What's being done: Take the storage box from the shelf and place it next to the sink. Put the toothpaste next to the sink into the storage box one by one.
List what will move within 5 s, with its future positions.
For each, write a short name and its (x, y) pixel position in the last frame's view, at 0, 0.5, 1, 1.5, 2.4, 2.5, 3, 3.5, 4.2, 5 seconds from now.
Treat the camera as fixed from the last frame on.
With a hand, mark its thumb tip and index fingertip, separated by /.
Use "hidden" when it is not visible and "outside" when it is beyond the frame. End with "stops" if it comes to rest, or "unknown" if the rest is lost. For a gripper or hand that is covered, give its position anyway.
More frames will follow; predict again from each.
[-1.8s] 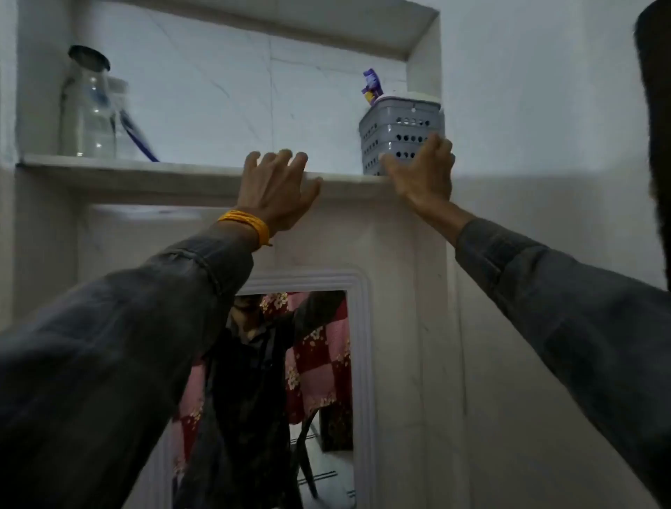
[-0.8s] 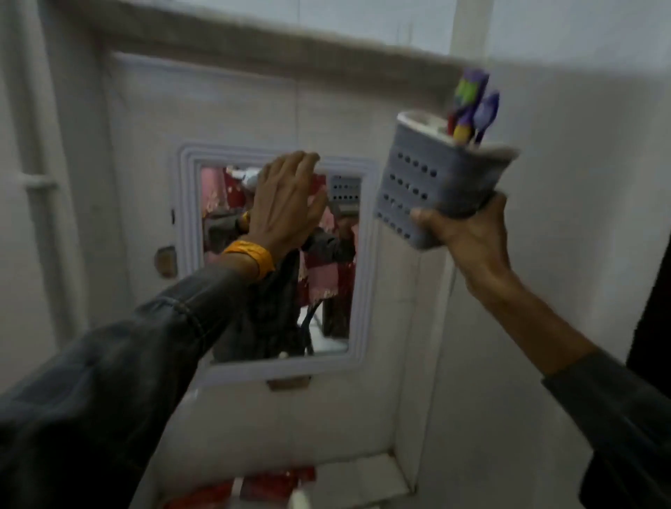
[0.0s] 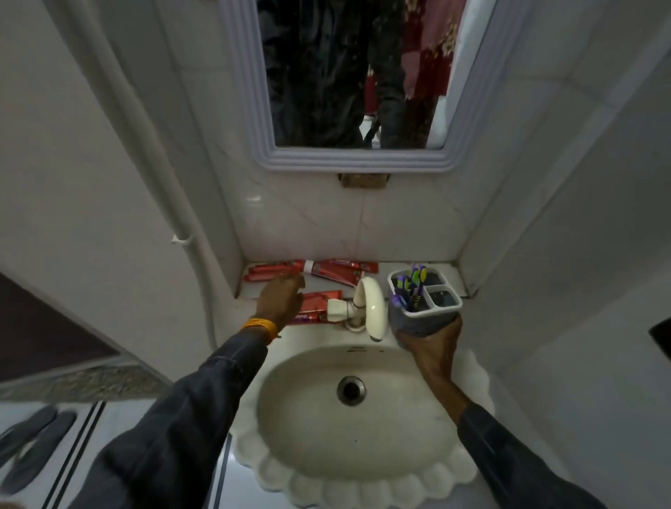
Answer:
wide red toothpaste tube: (318, 300) (325, 297) (370, 211) (404, 281) (400, 276) (400, 276) (400, 276) hidden hidden hidden
small red toothpaste tube: (308, 317) (308, 317) (308, 317) (313, 316) (320, 315) (319, 312) (386, 247) (394, 274) (393, 283) (393, 283)
red toothpaste tube with white cap: (332, 272) (332, 272) (332, 272) (332, 272) (332, 272) (332, 272) (332, 272) (332, 272) (340, 271) (391, 215)
left hand: (301, 296)/(302, 284) (316, 290)/(313, 292) (365, 214)/(360, 205) (398, 282)/(397, 279) (321, 315)/(323, 302) (314, 315)/(314, 298) (392, 252)/(386, 239) (387, 279)/(392, 272) (324, 275)/(331, 264) (398, 233)/(391, 218)

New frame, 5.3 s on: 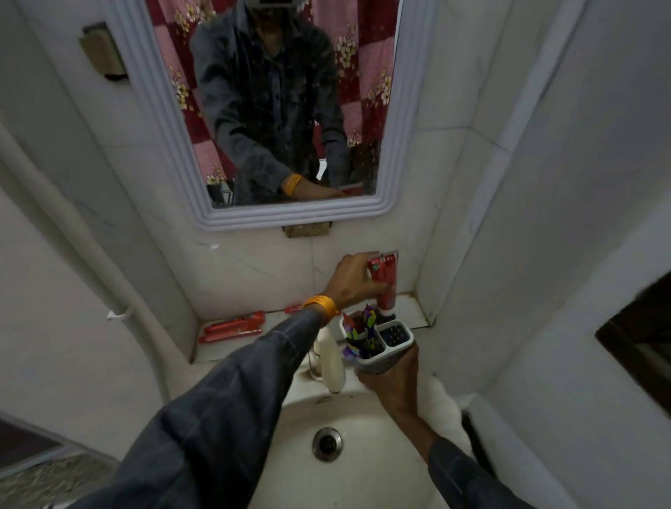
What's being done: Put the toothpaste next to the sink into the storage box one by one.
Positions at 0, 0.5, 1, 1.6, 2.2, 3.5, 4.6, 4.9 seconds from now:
gray perforated storage box: (377, 339) (380, 338) (385, 346) stops
red toothpaste tube with white cap: (385, 280) (386, 323) stops
small red toothpaste tube: (295, 307) (295, 307) (295, 307) (312, 288) (380, 295) hidden hidden hidden
slim red toothpaste tube: (230, 335) (230, 335) (230, 335) (230, 335) (230, 335) (258, 312) (402, 351) (402, 351)
left hand: (389, 289)/(385, 277) (373, 296)/(374, 290) (291, 307)/(294, 293) (327, 310)/(321, 300) (386, 310)/(381, 300) (265, 320)/(263, 311) (354, 308)/(355, 306) (233, 334)/(236, 318)
right hand: (348, 371)/(395, 336) (350, 370)/(398, 333) (352, 378)/(397, 340) (358, 387)/(395, 348) (355, 384)/(392, 345) (355, 385)/(397, 344) (359, 384)/(389, 344) (354, 386)/(388, 350)

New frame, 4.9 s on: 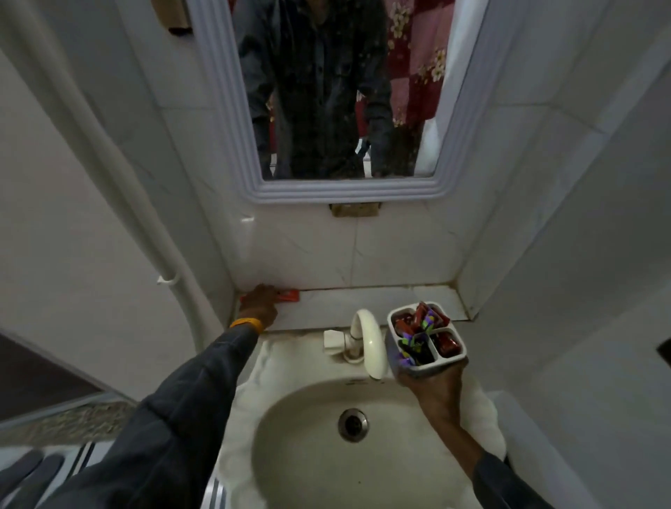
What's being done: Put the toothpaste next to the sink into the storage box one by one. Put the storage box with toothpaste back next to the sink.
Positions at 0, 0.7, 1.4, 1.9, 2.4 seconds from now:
gray perforated storage box: (426, 340) (424, 341) (427, 349) (443, 315) (447, 280)
slim red toothpaste tube: (275, 297) (362, 265) (454, 343) (491, 292) (491, 292)
left hand: (270, 308)/(273, 293) (367, 269)/(361, 260) (444, 331)/(444, 324) (404, 276)/(396, 255) (402, 275)/(393, 250)
right hand: (390, 373)/(426, 341) (395, 374)/(430, 340) (388, 364)/(430, 338) (411, 330)/(459, 316) (419, 298)/(457, 303)

